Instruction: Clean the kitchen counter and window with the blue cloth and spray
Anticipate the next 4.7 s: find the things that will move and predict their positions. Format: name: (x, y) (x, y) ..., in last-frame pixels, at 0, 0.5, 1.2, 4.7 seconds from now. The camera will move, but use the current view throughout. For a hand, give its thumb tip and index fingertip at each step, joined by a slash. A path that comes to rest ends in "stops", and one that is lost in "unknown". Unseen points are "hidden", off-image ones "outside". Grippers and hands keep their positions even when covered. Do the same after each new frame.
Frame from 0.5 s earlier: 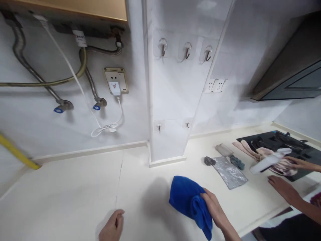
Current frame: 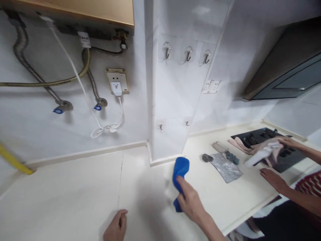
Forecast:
blue cloth: (180, 179) (160, 201) (160, 201) (166, 209)
left hand: (121, 216)/(125, 215) (136, 210)/(138, 207) (145, 194)/(145, 191) (165, 240)/(161, 222)
right hand: (181, 196)/(175, 180) (182, 217)/(178, 212) (172, 203)/(169, 199) (186, 213)/(182, 210)

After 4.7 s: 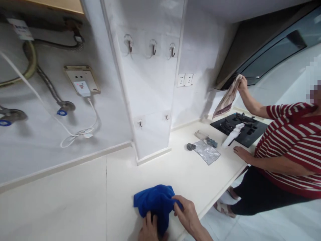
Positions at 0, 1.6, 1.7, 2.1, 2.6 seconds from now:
blue cloth: (157, 203) (156, 213) (155, 211) (154, 201) (153, 200)
right hand: (174, 202)/(171, 200) (182, 221)/(178, 222) (179, 209)/(175, 209) (174, 186)/(174, 178) (169, 198)/(170, 185)

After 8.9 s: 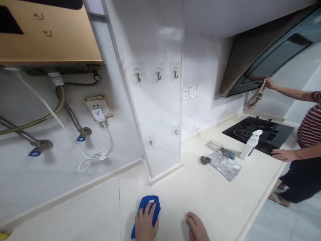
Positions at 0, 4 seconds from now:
blue cloth: (147, 213) (142, 176)
left hand: (151, 218)/(154, 201) (144, 168)/(145, 164)

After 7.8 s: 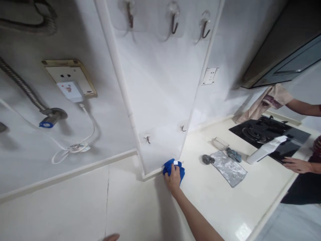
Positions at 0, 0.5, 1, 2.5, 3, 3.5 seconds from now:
blue cloth: (174, 171) (156, 179) (145, 206) (138, 221) (92, 212) outside
right hand: (169, 172)/(172, 163) (151, 186)/(151, 173) (146, 230)/(146, 206) (151, 238)/(142, 227) unknown

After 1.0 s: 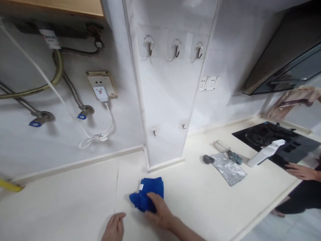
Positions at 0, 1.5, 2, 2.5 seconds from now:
blue cloth: (149, 193) (142, 205) (104, 195) outside
right hand: (149, 213)/(150, 194) (153, 220)/(145, 209) unknown

